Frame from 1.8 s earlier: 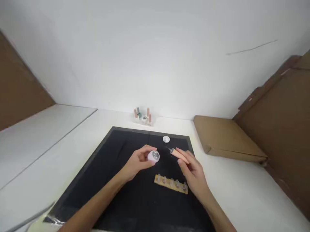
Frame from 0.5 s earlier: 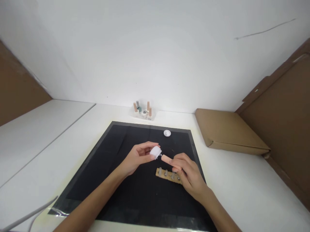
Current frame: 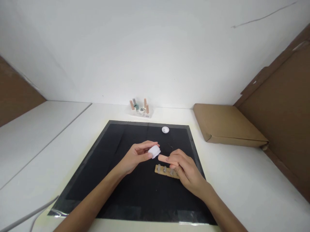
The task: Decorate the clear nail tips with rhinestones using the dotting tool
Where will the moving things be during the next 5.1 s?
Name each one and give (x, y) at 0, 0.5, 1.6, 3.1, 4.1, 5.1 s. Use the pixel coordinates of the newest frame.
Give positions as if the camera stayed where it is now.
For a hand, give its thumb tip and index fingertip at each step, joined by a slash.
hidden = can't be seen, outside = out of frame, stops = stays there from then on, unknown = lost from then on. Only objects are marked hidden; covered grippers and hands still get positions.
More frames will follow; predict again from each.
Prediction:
peach-handled nail brush tool: (166, 160) (166, 159) (168, 157) (181, 151) (187, 143) (183, 144)
wooden nail tip stand: (169, 172) (169, 172) (169, 172) (169, 172) (175, 173) (175, 174)
clear nail tip on metal peg: (159, 168) (159, 168) (159, 168) (159, 168) (162, 169) (162, 161)
left hand: (165, 155)/(169, 145) (164, 154)/(169, 142) (167, 157)/(170, 146) (152, 154)/(156, 138) (180, 172)/(178, 161) (178, 166)/(178, 166)
right hand: (183, 163)/(174, 162) (183, 164)/(175, 164) (183, 157)/(176, 159) (203, 142)/(196, 146) (210, 141)/(205, 141) (205, 141)/(200, 142)

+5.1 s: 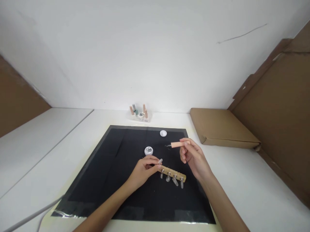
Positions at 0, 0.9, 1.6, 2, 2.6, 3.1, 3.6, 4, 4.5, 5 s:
peach-handled nail brush tool: (177, 144) (179, 144) (182, 144) (178, 152) (169, 155) stops
clear nail tip on metal peg: (160, 162) (158, 173) (161, 161) (161, 161) (156, 162) (155, 161) (155, 161) (155, 159) (154, 157) (154, 156)
left hand: (173, 165)/(174, 166) (170, 173)/(172, 174) (175, 161)/(178, 160) (173, 164)/(172, 161) (169, 160)/(168, 162) (168, 160)/(165, 163) (167, 160)/(164, 162) (167, 159)/(162, 160) (166, 158)/(161, 159) (166, 159)/(161, 158)
right hand: (195, 141)/(192, 142) (198, 141)/(194, 142) (201, 143)/(197, 143) (192, 147)/(189, 145) (181, 153)/(177, 152) (179, 156)/(177, 154) (181, 155)/(178, 153) (178, 155)/(177, 153) (178, 158)/(176, 156) (179, 159)/(176, 158)

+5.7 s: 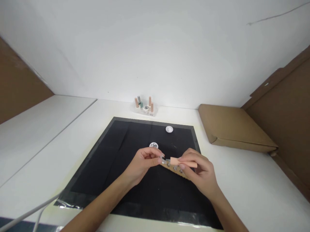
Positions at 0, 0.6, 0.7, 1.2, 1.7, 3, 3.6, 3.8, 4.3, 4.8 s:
peach-handled nail brush tool: (181, 162) (184, 165) (185, 162) (185, 160) (183, 162) (186, 165) (184, 166) (186, 164) (189, 164) (191, 161)
clear nail tip on metal peg: (162, 157) (165, 158) (165, 157) (165, 157) (165, 157) (165, 161) (164, 163) (164, 163) (156, 150) (147, 158)
left hand: (176, 161)/(173, 159) (177, 161)/(174, 159) (177, 161)/(173, 159) (178, 161)/(172, 159) (178, 161)/(173, 159) (179, 163)/(173, 161) (178, 163)/(174, 161) (178, 163)/(173, 161) (172, 152)/(172, 152) (163, 158)/(163, 160)
right hand: (190, 163)/(189, 163) (193, 163)/(192, 165) (195, 161)/(193, 162) (196, 160)/(193, 162) (193, 161)/(191, 163) (197, 161)/(195, 167) (194, 163)/(193, 168) (197, 161)/(194, 165) (201, 158)/(199, 164) (206, 155)/(204, 161)

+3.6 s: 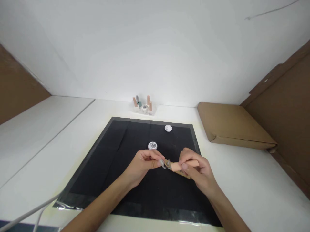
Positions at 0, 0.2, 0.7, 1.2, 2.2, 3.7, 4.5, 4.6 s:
small white jar: (153, 146) (153, 146) (153, 146) (153, 146) (153, 146) (144, 149) (148, 159) (148, 159)
peach-handled nail brush tool: (182, 166) (184, 164) (187, 164) (189, 161) (186, 161) (181, 160) (169, 168) (168, 168)
clear nail tip on metal peg: (162, 163) (162, 163) (154, 150) (145, 158) (149, 165) stops
left hand: (177, 163)/(172, 161) (176, 163)/(171, 161) (170, 152)/(170, 152) (161, 159)/(161, 160) (161, 155)/(162, 143) (157, 153)/(160, 144) (159, 156)/(163, 154) (160, 155)/(163, 155)
right hand: (193, 163)/(191, 168) (195, 161)/(193, 165) (200, 158)/(198, 164) (204, 155)/(202, 160) (203, 153)/(201, 159) (194, 153)/(193, 158) (181, 169)/(175, 166) (180, 170)/(174, 167)

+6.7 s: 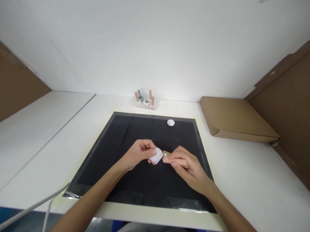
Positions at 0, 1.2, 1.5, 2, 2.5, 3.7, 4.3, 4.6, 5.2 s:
small white jar: (156, 155) (149, 137) (147, 139) stops
peach-handled nail brush tool: (173, 161) (179, 151) (180, 150) (179, 151) (179, 151) (176, 158) (174, 157) (181, 157) (179, 160)
clear nail tip on metal peg: (153, 157) (153, 157) (153, 157) (153, 157) (152, 157) (157, 157) (157, 157) (158, 158) (160, 160)
left hand: (170, 152)/(167, 154) (162, 140)/(158, 134) (160, 143)/(158, 131) (152, 151)/(154, 142) (163, 162)/(165, 156) (173, 162)/(167, 161) (172, 162)/(167, 161) (171, 160)/(169, 158) (173, 161)/(175, 160)
right hand: (183, 162)/(178, 160) (193, 144)/(188, 149) (194, 144)/(188, 148) (195, 143)/(188, 149) (194, 143)/(188, 148) (190, 161)/(184, 159) (186, 162)/(181, 161) (191, 159)/(187, 158) (190, 163)/(186, 162)

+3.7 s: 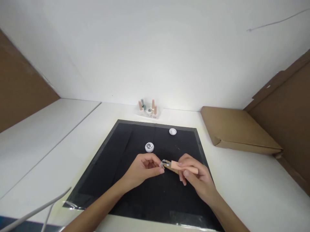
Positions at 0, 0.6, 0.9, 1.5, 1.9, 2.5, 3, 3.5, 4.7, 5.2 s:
clear nail tip on metal peg: (162, 166) (162, 165) (162, 167) (165, 169) (165, 170) (167, 168) (167, 169) (168, 172) stops
left hand: (178, 171)/(171, 170) (177, 171)/(171, 170) (176, 169)/(173, 167) (178, 170)/(179, 170) (179, 172)/(181, 172) (178, 169)/(181, 171) (176, 168)/(181, 170) (176, 170)/(181, 172) (177, 173)/(181, 177) (178, 173)/(182, 176)
right hand: (194, 170)/(189, 168) (191, 172)/(186, 170) (195, 169)/(192, 167) (195, 173)/(190, 171) (197, 170)/(192, 171) (193, 170)/(188, 170) (192, 169)/(188, 172) (192, 171)/(188, 175) (193, 167)/(189, 172) (194, 166)/(190, 169)

